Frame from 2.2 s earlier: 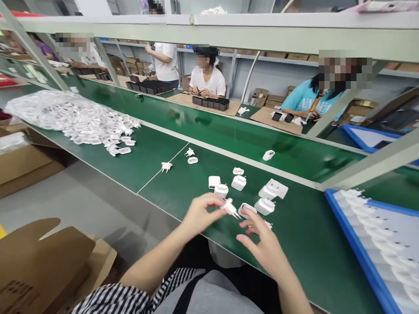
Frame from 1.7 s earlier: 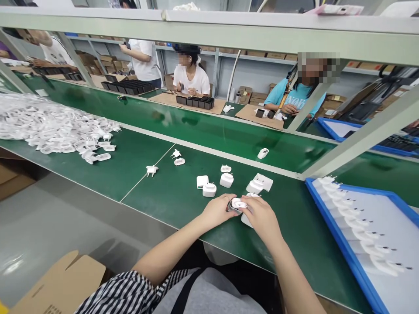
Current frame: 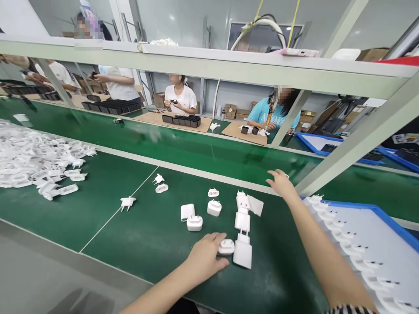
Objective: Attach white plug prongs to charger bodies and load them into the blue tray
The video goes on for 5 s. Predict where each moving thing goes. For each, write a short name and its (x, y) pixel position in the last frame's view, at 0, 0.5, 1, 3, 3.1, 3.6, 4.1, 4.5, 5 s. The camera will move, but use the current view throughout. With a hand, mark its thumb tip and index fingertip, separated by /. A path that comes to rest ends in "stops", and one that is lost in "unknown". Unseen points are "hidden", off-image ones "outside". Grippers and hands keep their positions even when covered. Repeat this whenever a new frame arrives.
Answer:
white charger body: (227, 248) (225, 249) (225, 249) hidden hidden (226, 251) (219, 239) stops
white charger: (243, 253) (243, 253) (243, 253) (243, 253) (243, 253) (243, 253) (243, 253) (245, 254) (248, 263)
white charger: (242, 222) (242, 222) (242, 222) (242, 222) (242, 222) (242, 222) (242, 222) (244, 226) (247, 247)
white charger body: (287, 177) (276, 183) (262, 245) hidden hidden (272, 277) (249, 278) (251, 275) (253, 279)
white plug prong cap: (162, 188) (162, 188) (179, 192) hidden hidden hidden hidden hidden hidden
left hand: (225, 256)/(227, 237) (165, 196)/(165, 189) (180, 197)/(183, 191) unknown
right hand: (265, 183)/(264, 176) (278, 185)/(274, 183) (258, 239)/(256, 222) (274, 244)/(274, 244) (273, 244)/(273, 242) (273, 277)/(266, 267) (255, 224)/(255, 217) (244, 224)/(241, 215) (262, 234)/(246, 233)

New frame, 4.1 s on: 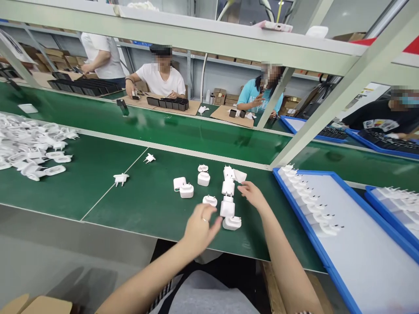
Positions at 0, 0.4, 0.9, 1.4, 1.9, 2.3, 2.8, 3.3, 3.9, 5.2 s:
white charger body: (209, 201) (209, 201) (209, 201) (209, 201) (209, 201) (209, 201) (209, 201) (209, 201) (207, 199) (261, 229)
white charger: (227, 208) (229, 209) (230, 212) (328, 253) (350, 252) (347, 254) stops
white charger: (228, 188) (229, 191) (230, 202) (328, 238) (342, 238) (338, 239) stops
white charger: (228, 174) (228, 174) (228, 174) (228, 174) (228, 174) (228, 174) (228, 174) (228, 174) (225, 180) (266, 200)
white charger: (187, 191) (187, 191) (187, 191) (187, 191) (187, 191) (187, 191) (187, 191) (186, 191) (206, 191) (260, 217)
white charger: (204, 179) (204, 179) (204, 179) (204, 179) (204, 179) (204, 179) (204, 179) (204, 179) (204, 179) (263, 208)
white charger body: (232, 223) (233, 223) (234, 222) (327, 269) (357, 267) (353, 269) (358, 266) stops
left hand: (217, 217)/(217, 205) (236, 228)/(221, 198) (238, 232)/(223, 192) (329, 277)/(316, 221) (358, 277)/(327, 228) (363, 287)/(318, 228) (223, 209)/(213, 192) (196, 205)/(180, 180) (213, 207)/(201, 179) (265, 236)/(258, 196)
right hand: (238, 188)/(239, 184) (229, 189)/(227, 183) (243, 192)/(230, 195) (352, 236)/(321, 233) (353, 233)/(347, 235) (353, 228)/(344, 229) (343, 223)/(331, 220) unknown

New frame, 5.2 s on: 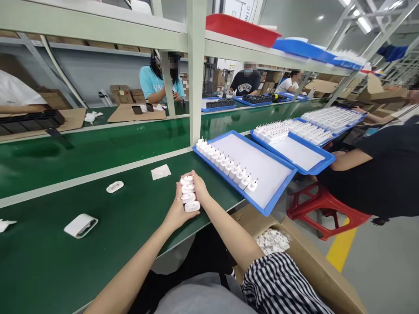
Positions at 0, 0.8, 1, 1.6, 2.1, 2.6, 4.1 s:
white charger body: (192, 207) (202, 206) (239, 165) (220, 151) (218, 152) (218, 152) hidden
white charger: (187, 181) (192, 181) (214, 144) (210, 142) stops
white charger: (189, 198) (199, 197) (234, 155) (222, 150) (215, 148) (215, 148) hidden
white charger: (188, 188) (196, 188) (227, 147) (217, 146) (211, 145) (211, 145) hidden
left hand: (197, 210)/(180, 182) (204, 205)/(189, 180) (241, 167)/(233, 142) (216, 148)/(208, 139) (192, 192)/(187, 189) (177, 235)/(175, 228) (250, 193)/(249, 183)

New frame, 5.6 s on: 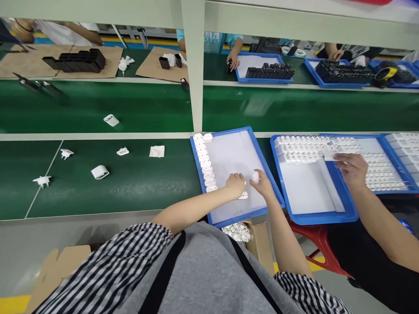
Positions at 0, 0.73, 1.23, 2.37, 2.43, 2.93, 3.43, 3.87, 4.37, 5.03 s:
open white charger body: (100, 173) (100, 173) (100, 173) (100, 173) (100, 173) (100, 173) (100, 173) (99, 173) (103, 174) (158, 169)
open white charger body: (111, 120) (111, 120) (111, 120) (111, 120) (111, 120) (111, 120) (107, 150) (105, 163) (138, 156) (154, 175)
left hand: (239, 188)/(239, 179) (212, 216)/(215, 211) (210, 223)/(211, 224) (122, 202)/(123, 202) (109, 201)/(111, 202) (41, 192)/(47, 195) (40, 192)/(45, 194) (101, 177)/(96, 166) (105, 179)/(100, 167) (158, 168)/(158, 168)
right hand: (252, 181)/(252, 170) (226, 221)/(221, 214) (220, 220)/(218, 208) unknown

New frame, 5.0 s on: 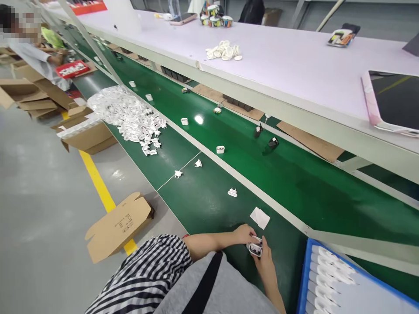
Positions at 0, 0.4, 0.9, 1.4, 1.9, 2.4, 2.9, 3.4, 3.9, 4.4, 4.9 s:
clear plastic bag of white plug prongs: (123, 112) (123, 112) (123, 112) (116, 106) (121, 110) (126, 113) stops
heap of loose white plug prongs: hidden hidden (145, 133) (145, 133) (144, 137) (148, 145) (156, 147) (157, 147) (162, 145) (160, 144) (158, 146)
left hand: (259, 242)/(256, 236) (220, 211)/(220, 208) (110, 142)/(113, 144) (112, 119)/(114, 121) (116, 128)/(118, 129) (121, 134)/(122, 133) (121, 147)/(123, 150) (130, 146)/(127, 148) (140, 146)/(136, 145) (126, 139)/(124, 139) (141, 141)/(138, 139)
right hand: (254, 248)/(258, 235) (257, 244)/(266, 231) unknown

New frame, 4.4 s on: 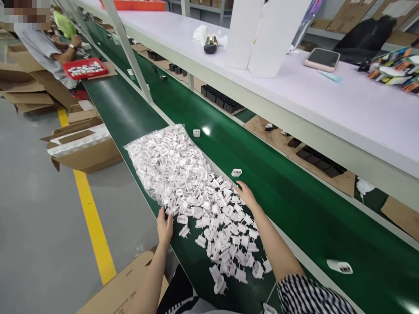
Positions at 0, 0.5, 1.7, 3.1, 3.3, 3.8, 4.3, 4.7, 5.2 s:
open white charger body: (257, 185) (257, 185) (257, 185) outside hidden outside outside hidden hidden
open white charger body: (339, 266) (339, 266) (339, 266) outside outside outside outside hidden hidden
heap of loose white plug prongs: (226, 231) (222, 234) (254, 258) (258, 267) (258, 267) (258, 267) (258, 267) (249, 266) (266, 292)
left hand: (169, 213)/(163, 206) (195, 221)/(187, 212) (276, 193)/(271, 178) outside outside outside outside outside/(250, 307) outside
right hand: (236, 186)/(235, 180) (223, 198)/(221, 193) (299, 268)/(298, 253) unknown

